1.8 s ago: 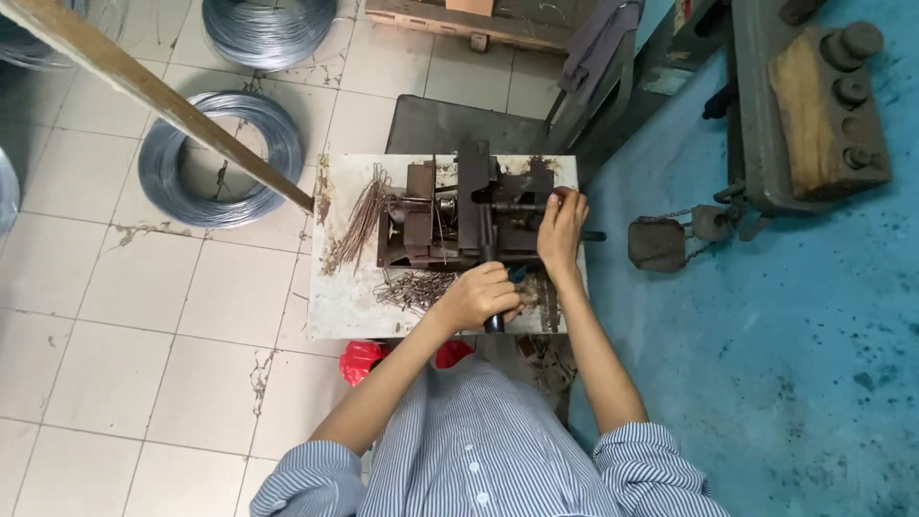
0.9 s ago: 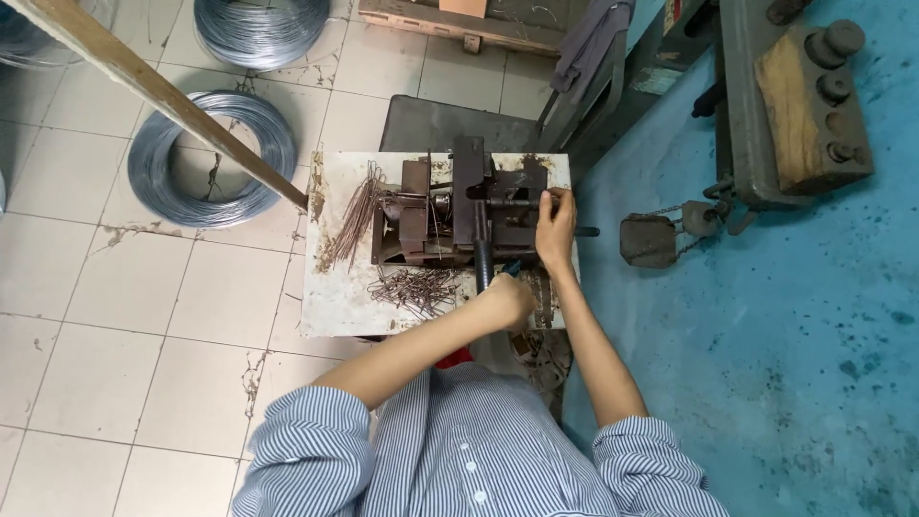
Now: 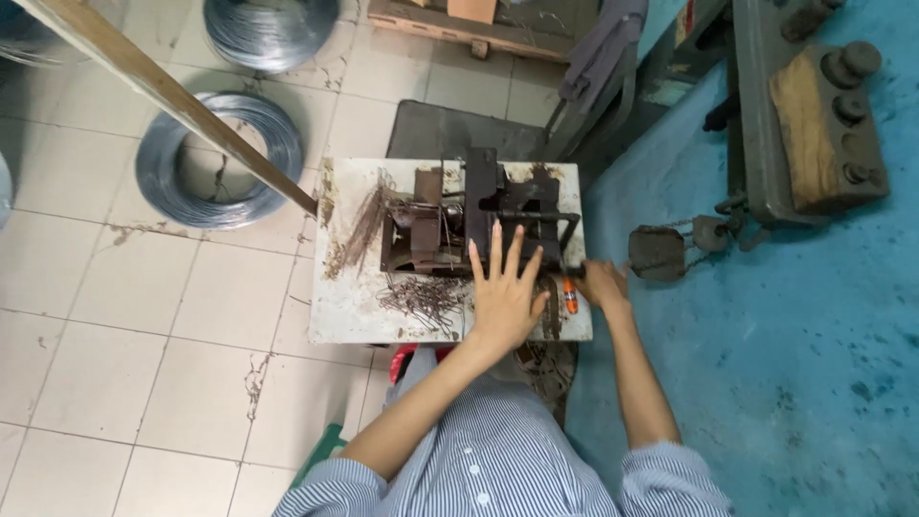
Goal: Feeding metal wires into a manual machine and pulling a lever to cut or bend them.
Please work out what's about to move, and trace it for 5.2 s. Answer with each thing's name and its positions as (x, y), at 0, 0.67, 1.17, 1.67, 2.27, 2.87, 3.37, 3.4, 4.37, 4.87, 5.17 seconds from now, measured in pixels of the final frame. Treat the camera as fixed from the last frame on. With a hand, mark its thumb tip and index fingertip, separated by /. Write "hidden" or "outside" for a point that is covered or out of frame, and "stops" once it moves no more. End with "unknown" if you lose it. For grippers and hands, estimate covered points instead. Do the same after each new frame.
black crank handle with shaft: (563, 253) (608, 238) (606, 158) (572, 216) (569, 274) (608, 207) (584, 153) (583, 156) (590, 274) (608, 246) (611, 239)
left hand: (548, 296)/(541, 254) (554, 298)/(545, 261) (549, 297)/(542, 268) (545, 298)/(541, 253) (540, 294)/(536, 249) (527, 298)/(544, 254) (526, 309)/(545, 266) (527, 309)/(546, 267) (528, 299)/(544, 272) (514, 292)/(547, 271) (516, 294)/(548, 270)
right hand: (575, 282)/(582, 264) (669, 260)/(662, 247) (646, 149)/(663, 103) (586, 225)/(579, 185) (588, 316)/(591, 311) (668, 216)/(656, 204) (615, 144)/(621, 104) (609, 150)/(616, 110) (620, 319)/(614, 305) (651, 284)/(648, 272) (662, 264)/(658, 256)

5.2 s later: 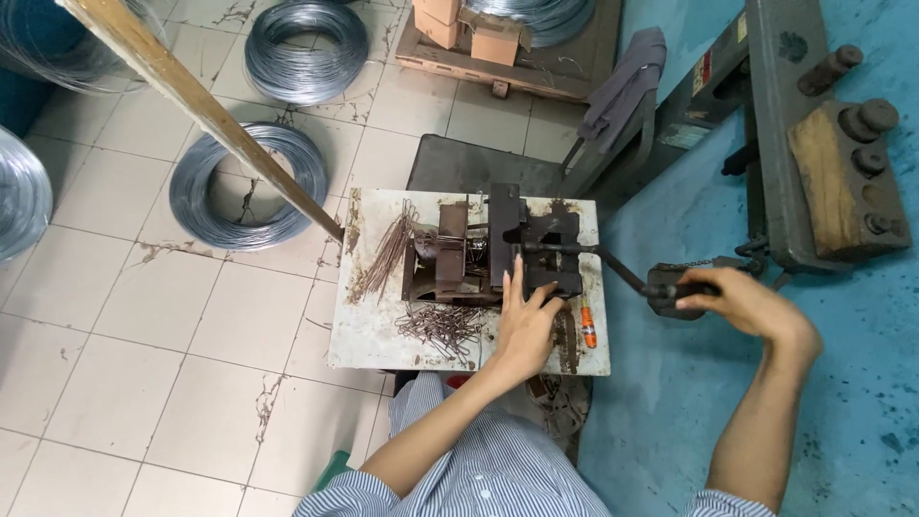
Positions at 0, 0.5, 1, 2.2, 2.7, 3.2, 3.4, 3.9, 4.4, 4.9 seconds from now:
black crank handle with shaft: (625, 274) (627, 227) (627, 238) (590, 259) (623, 289) (615, 198) (608, 193) (588, 255) (601, 304) (633, 241)
right hand: (676, 301)/(672, 292) (681, 225)/(669, 204) (722, 159)/(710, 164) (589, 300)/(585, 260) (653, 332)/(646, 310) (640, 175)/(651, 148) (635, 171)/(637, 144) (582, 255)/(581, 237) (618, 353)/(616, 340) (665, 249)/(662, 228)

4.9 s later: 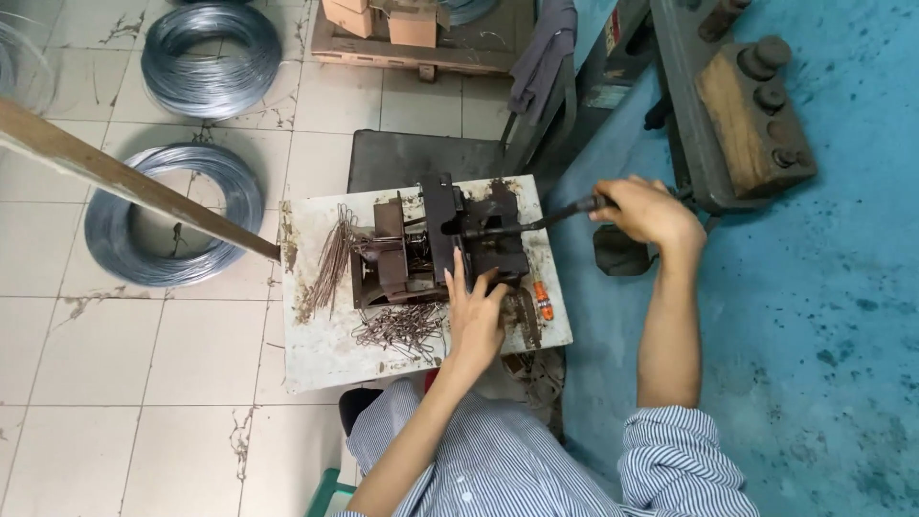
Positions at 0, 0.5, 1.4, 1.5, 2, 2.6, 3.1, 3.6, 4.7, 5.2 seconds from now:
black crank handle with shaft: (566, 213) (546, 172) (527, 219) (534, 227) (548, 277) (559, 213) (537, 172) (535, 223) (539, 252) (534, 251)
left hand: (492, 321)/(505, 293) (480, 316)/(508, 289) (481, 308)/(506, 276) (480, 307)/(505, 268) (491, 311)/(504, 257) (480, 311)/(513, 274) (499, 320)/(512, 280) (494, 312)/(509, 278) (491, 311)/(512, 287) (457, 275)/(450, 253)
right hand: (597, 216)/(592, 195) (568, 146)/(584, 97) (523, 204)/(522, 194) (530, 237)/(523, 220) (569, 316)/(568, 297) (605, 202)/(616, 198) (555, 168)/(557, 123) (537, 230)/(533, 202) (530, 286)/(543, 263) (545, 274)/(566, 254)

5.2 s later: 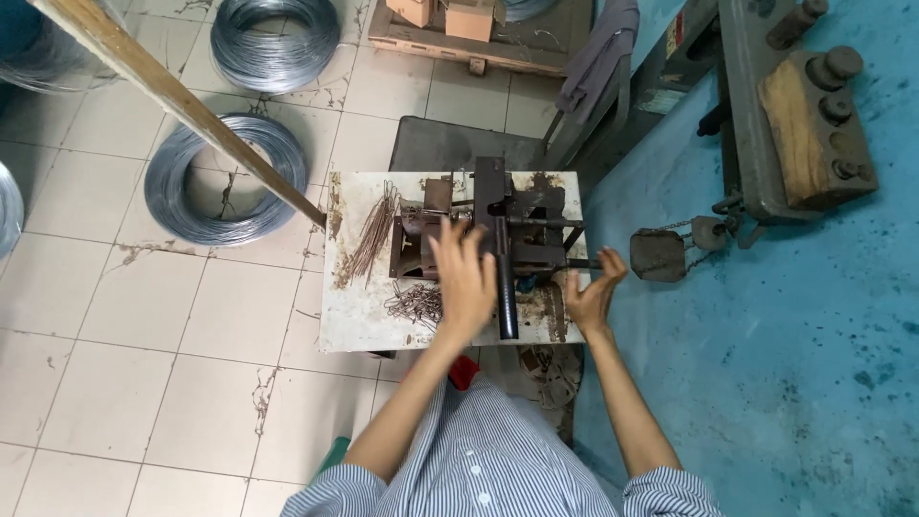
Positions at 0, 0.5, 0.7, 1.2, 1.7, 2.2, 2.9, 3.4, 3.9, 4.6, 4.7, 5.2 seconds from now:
black clamp lever: (501, 246) (498, 247) (499, 247) (502, 211) (473, 71) stops
black crank handle with shaft: (569, 244) (569, 244) (569, 244) (569, 244) (569, 244) (581, 244) (590, 245) (582, 227) stops
left hand: (489, 255)/(484, 233) (456, 234)/(437, 214) (453, 239)/(435, 218) (451, 241)/(435, 217) (454, 237)/(438, 212) (452, 243)/(439, 217) (447, 243)/(436, 218) (450, 239)/(438, 214) (457, 245)/(436, 211) (456, 255)/(440, 214) (456, 254)/(440, 213) (427, 263)/(401, 225)
right hand: (573, 268)/(596, 250) (487, 260)/(496, 229) (485, 264)/(500, 234) (485, 220)/(494, 200) (467, 66)/(474, 66) (515, 140)/(525, 137) (598, 211)/(581, 217) (532, 202)/(537, 197) (458, 224)/(461, 217) (463, 218)/(463, 209) stops

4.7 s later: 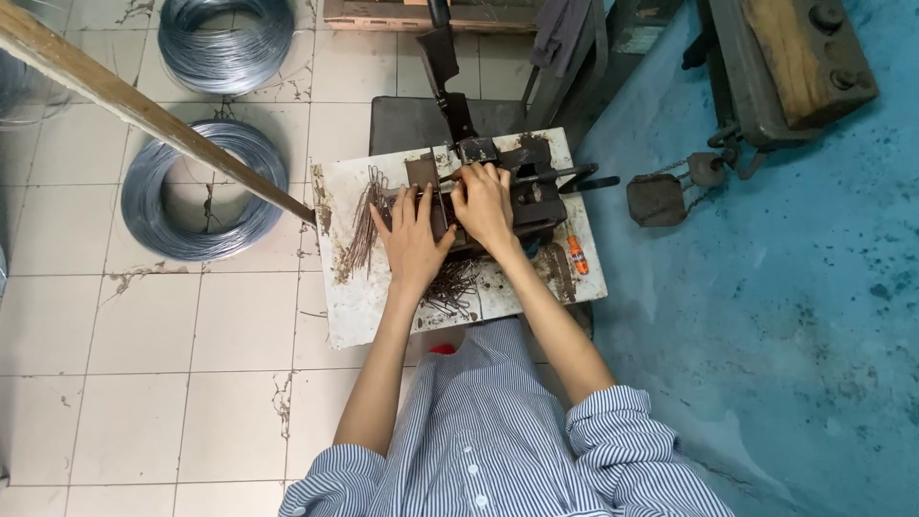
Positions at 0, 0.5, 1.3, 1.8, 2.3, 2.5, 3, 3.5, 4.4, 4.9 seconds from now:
thin bent wire piece: hidden hidden hidden hidden hidden hidden (362, 230) (353, 218) (429, 191) (424, 194)
left hand: (453, 228)/(430, 188) (425, 242)/(392, 207) (375, 230)/(363, 227) (368, 228)/(362, 228) (366, 233)/(368, 229) (363, 235)/(366, 229) (354, 233)/(358, 229) (343, 212)/(343, 203) (425, 236)/(433, 222) (415, 245)/(421, 231)
right hand: (458, 187)/(456, 181) (455, 183)/(455, 183) (405, 247)/(395, 240) (402, 253)/(394, 247) (403, 251)/(394, 245) (402, 254)/(394, 246) (402, 254)/(391, 246) (404, 249)/(393, 242) (476, 197)/(478, 190) (446, 195)/(448, 187)

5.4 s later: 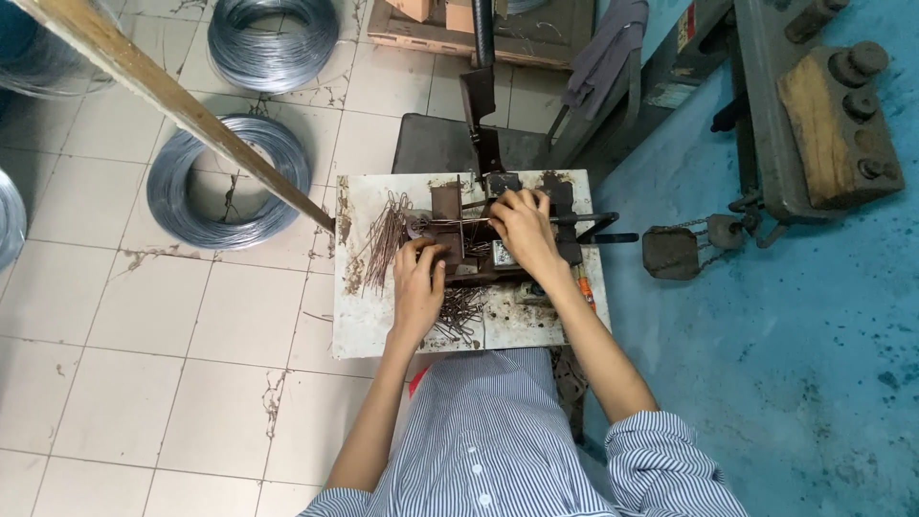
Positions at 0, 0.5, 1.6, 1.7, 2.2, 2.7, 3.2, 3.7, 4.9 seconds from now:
twisted wire piece: hidden hidden (489, 227) (486, 226) (474, 250) hidden hidden hidden hidden
left hand: (439, 263)/(445, 251) (437, 265)/(444, 248) (438, 256)/(452, 219) (438, 255)/(452, 219) (443, 254)/(454, 219) (448, 256)/(454, 218) (457, 265)/(455, 219) (474, 262)/(453, 220) (471, 266)/(469, 224)
right hand: (491, 223)/(493, 220) (471, 225)/(474, 225) (502, 228)/(513, 225) (500, 232)/(511, 228) (479, 278)/(483, 277) (460, 296)/(460, 285) (450, 310)/(457, 289) (468, 302)/(472, 281) (593, 211)/(613, 208)

